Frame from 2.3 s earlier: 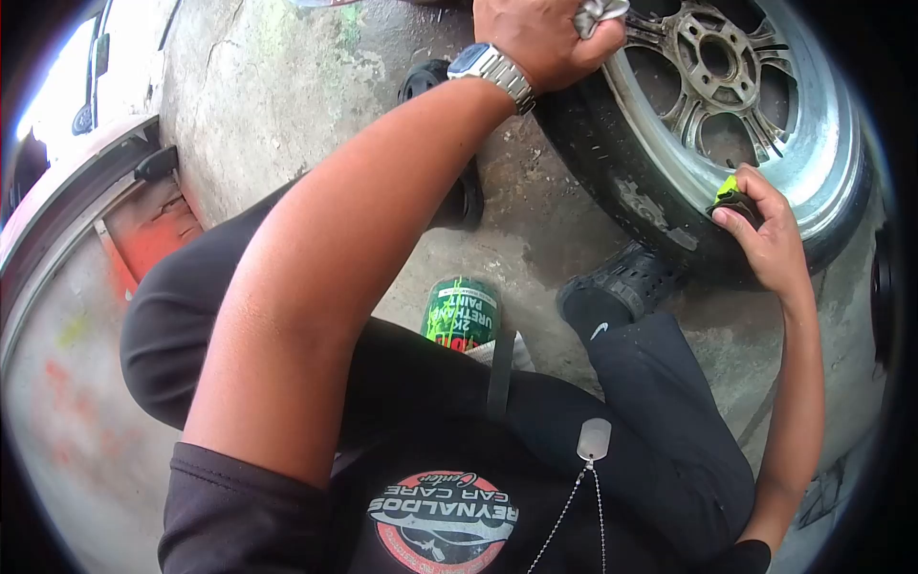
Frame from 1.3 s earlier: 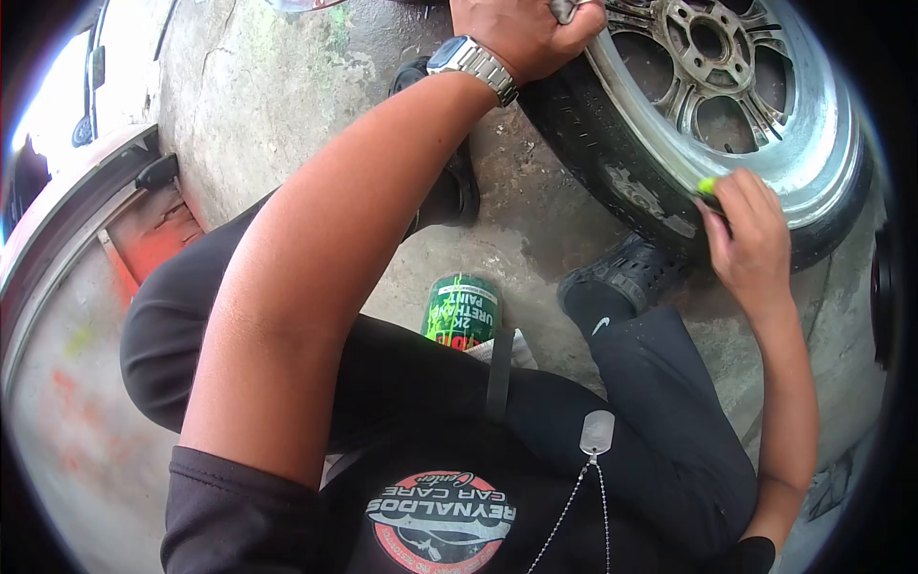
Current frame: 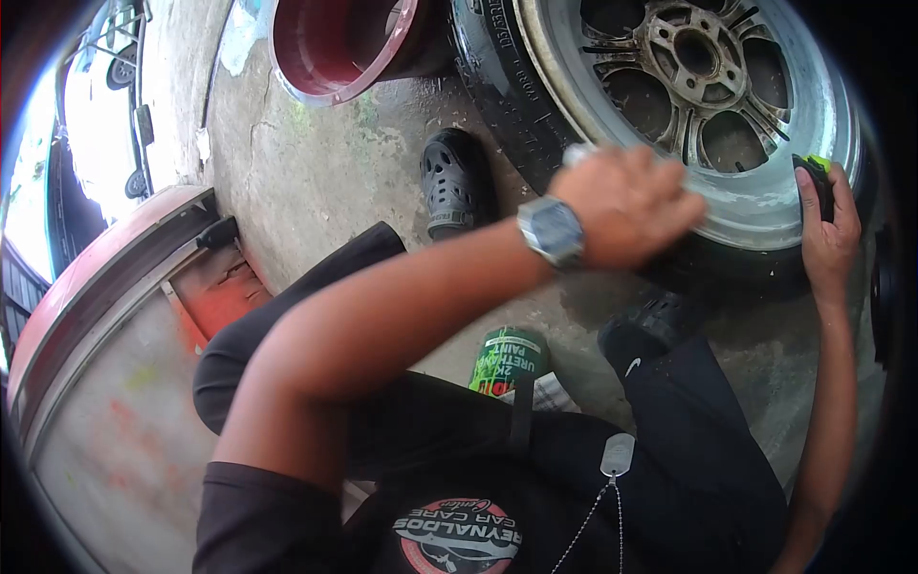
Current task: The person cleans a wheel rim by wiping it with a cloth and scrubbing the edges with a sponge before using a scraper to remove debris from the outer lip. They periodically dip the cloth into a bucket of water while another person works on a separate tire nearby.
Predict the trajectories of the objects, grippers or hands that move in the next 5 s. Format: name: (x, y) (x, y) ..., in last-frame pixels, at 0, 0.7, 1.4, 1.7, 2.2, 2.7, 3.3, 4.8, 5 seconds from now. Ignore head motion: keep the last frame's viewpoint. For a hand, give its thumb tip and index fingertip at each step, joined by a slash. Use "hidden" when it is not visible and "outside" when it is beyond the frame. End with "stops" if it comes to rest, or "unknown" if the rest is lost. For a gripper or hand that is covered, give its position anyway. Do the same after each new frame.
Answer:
white-grey cloth: (579, 155) (630, 168) (696, 191) (588, 62) (595, 45) (587, 38) stops
yellow-green sponge with black abrasive pad: (815, 184) (815, 182) (743, 190) (704, 195) (649, 154) (634, 127) (716, 210) (710, 195) (635, 133)
left hand: (670, 222)/(671, 205) (397, 40)/(398, 36) (678, 195)/(706, 153) (583, 93)/(610, 59) (593, 77)/(594, 28) (594, 69)/(589, 16) (590, 64)/(583, 11) stops
right hand: (803, 174)/(808, 166) (805, 174)/(808, 169) (697, 199)/(699, 173) (705, 208)/(714, 190) (636, 179)/(649, 152) (611, 159)/(631, 137) (711, 220)/(716, 205) (686, 209)/(703, 190) (611, 151)/(638, 142)

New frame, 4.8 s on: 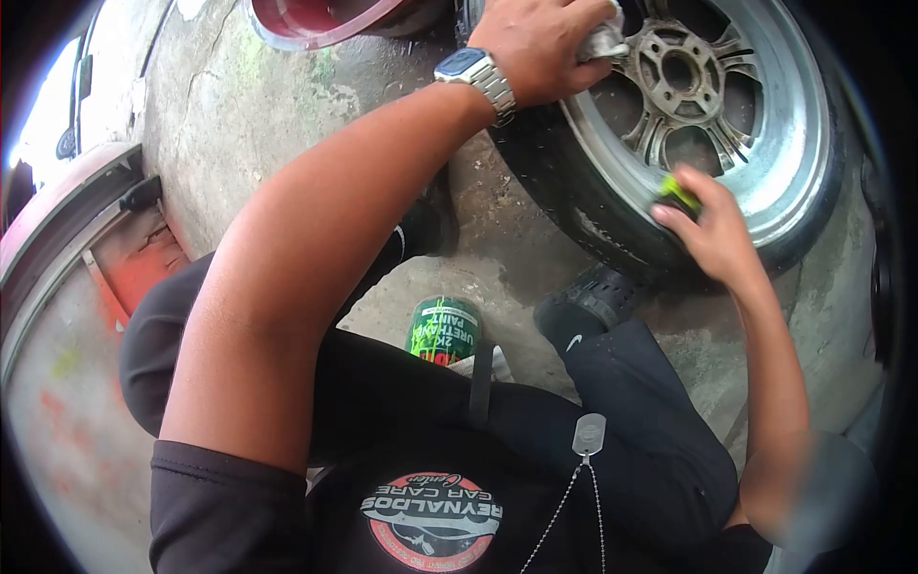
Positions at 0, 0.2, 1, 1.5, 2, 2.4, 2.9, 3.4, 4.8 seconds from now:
yellow-green sponge with black abrasive pad: (677, 198) (621, 133) (619, 130) (623, 129) (671, 191) (673, 195) (707, 211) (660, 180) (712, 223)
right hand: (654, 207)/(670, 193) (596, 144)/(621, 141) (596, 139)/(619, 133) (600, 147)/(619, 128) (653, 212)/(668, 188) (653, 212)/(669, 192) (686, 229)/(703, 207) (640, 206)/(662, 184) (696, 246)/(720, 224)

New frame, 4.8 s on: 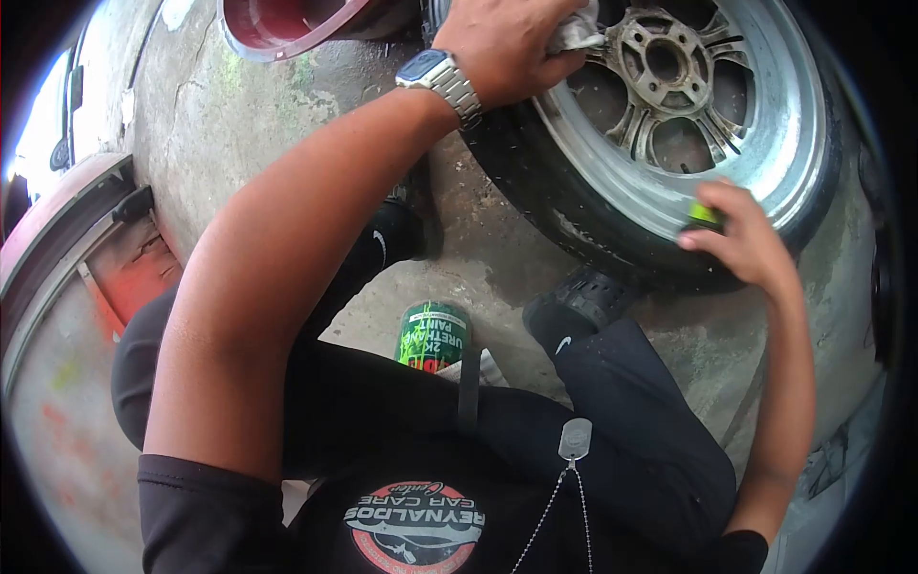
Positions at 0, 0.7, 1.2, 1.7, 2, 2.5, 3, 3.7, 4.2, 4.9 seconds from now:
white-grey cloth: (577, 29) (575, 35) (581, 39) (566, 50) (573, 41) (579, 42) stops
yellow-green sponge with black abrasive pad: (703, 220) (669, 203) (722, 225) (691, 206) (752, 226) (710, 208) (733, 220) (724, 214) (713, 216) (728, 214)
right hand: (686, 244)/(711, 221) (654, 231)/(682, 204) (705, 246)/(731, 226) (672, 232)/(699, 206) (743, 237)/(761, 219) (701, 233)/(720, 202) (721, 233)/(732, 209) (716, 237)/(720, 204) (700, 239)/(717, 219) (716, 238)/(728, 212)

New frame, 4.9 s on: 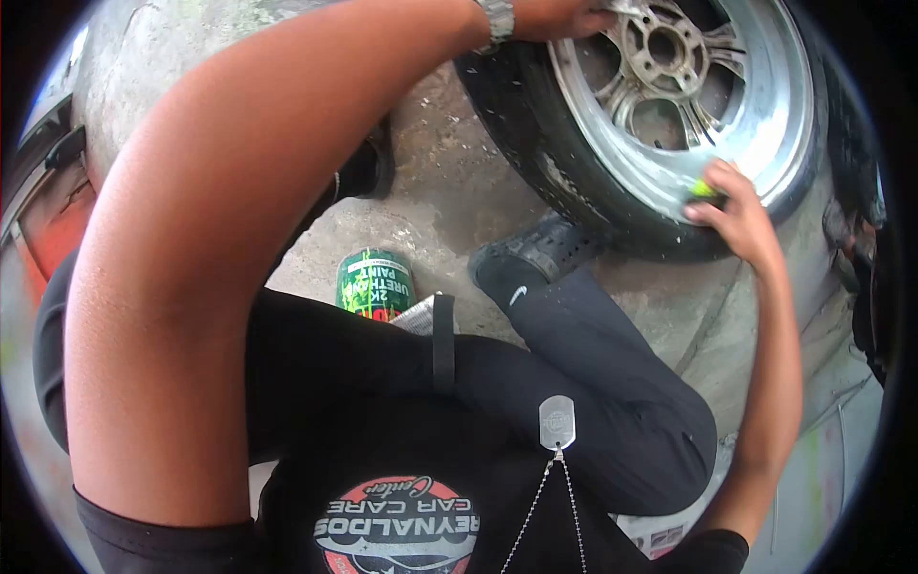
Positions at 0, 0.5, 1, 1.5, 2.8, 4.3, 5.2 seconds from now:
yellow-green sponge with black abrasive pad: (704, 194) (674, 178) (722, 202) (658, 170) (701, 197) (697, 200) (660, 177)
right hand: (689, 213)/(704, 193) (654, 201)/(683, 185) (704, 216)/(729, 202) (636, 190)/(672, 177) (697, 214)/(709, 194) (680, 218)/(704, 201) (646, 192)/(680, 179)

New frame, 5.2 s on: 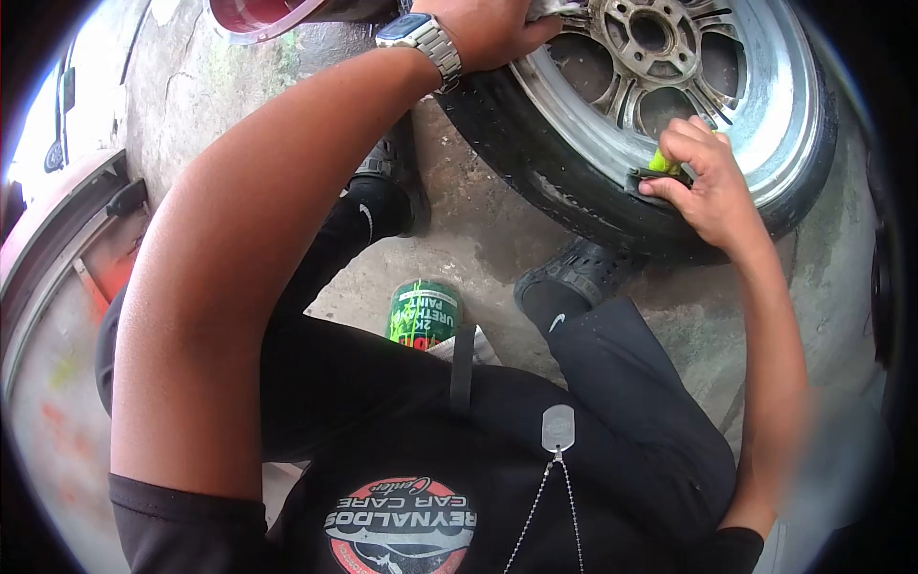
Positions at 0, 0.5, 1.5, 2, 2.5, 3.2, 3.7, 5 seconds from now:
white-grey cloth: (554, 9) (552, 6) (553, 7) (549, 11) (552, 9) (592, 72) (717, 223) outside
yellow-green sponge with black abrasive pad: (661, 171) (691, 187) (727, 198) (676, 183) (735, 194) (734, 190) (764, 195) (768, 193)
left hand: (552, 18)/outside (551, 16)/outside (550, 13)/outside (554, 17)/outside (552, 12)/outside (606, 88)/(593, 60) (706, 230)/(691, 205) outside
right hand: (650, 190)/(683, 168) (681, 208)/(704, 183) (707, 220)/(736, 198) (661, 212)/(686, 183) (715, 223)/(741, 193) (713, 210)/(735, 188) (746, 206)/(768, 192) (749, 195)/(771, 190)

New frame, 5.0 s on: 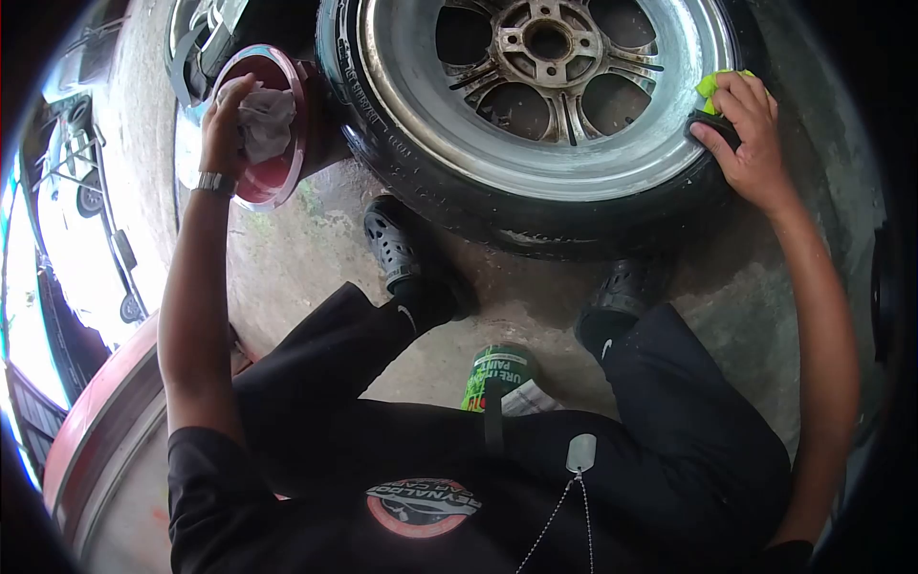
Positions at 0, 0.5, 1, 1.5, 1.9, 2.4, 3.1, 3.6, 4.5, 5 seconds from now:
white-grey cloth: (264, 122) (649, 192) (435, 112) (435, 114) (437, 111) (434, 110) (430, 110) (428, 113) (428, 111) hidden
yellow-green sponge with black abrasive pad: (716, 109) (716, 109) (693, 82) (619, 58) (600, 52) (600, 65) (626, 138) (643, 147) (633, 156) (658, 144)
left hand: (249, 81)/(259, 81) (652, 209)/(627, 182) (454, 135)/(435, 97) (465, 161)/(436, 97) (454, 135)/(435, 100) (444, 122)/(432, 98) (438, 120)/(427, 91) (436, 121)/(424, 94) (435, 122)/(422, 97) unknown
right hand: (701, 125)/(717, 103) (703, 124)/(716, 98) (691, 90)/(688, 47) (625, 61)/(619, 45) (606, 68)/(596, 56) (593, 63)/(580, 52) (634, 145)/(615, 128) (645, 165)/(643, 137) (635, 175)/(633, 143) (663, 162)/(661, 126)

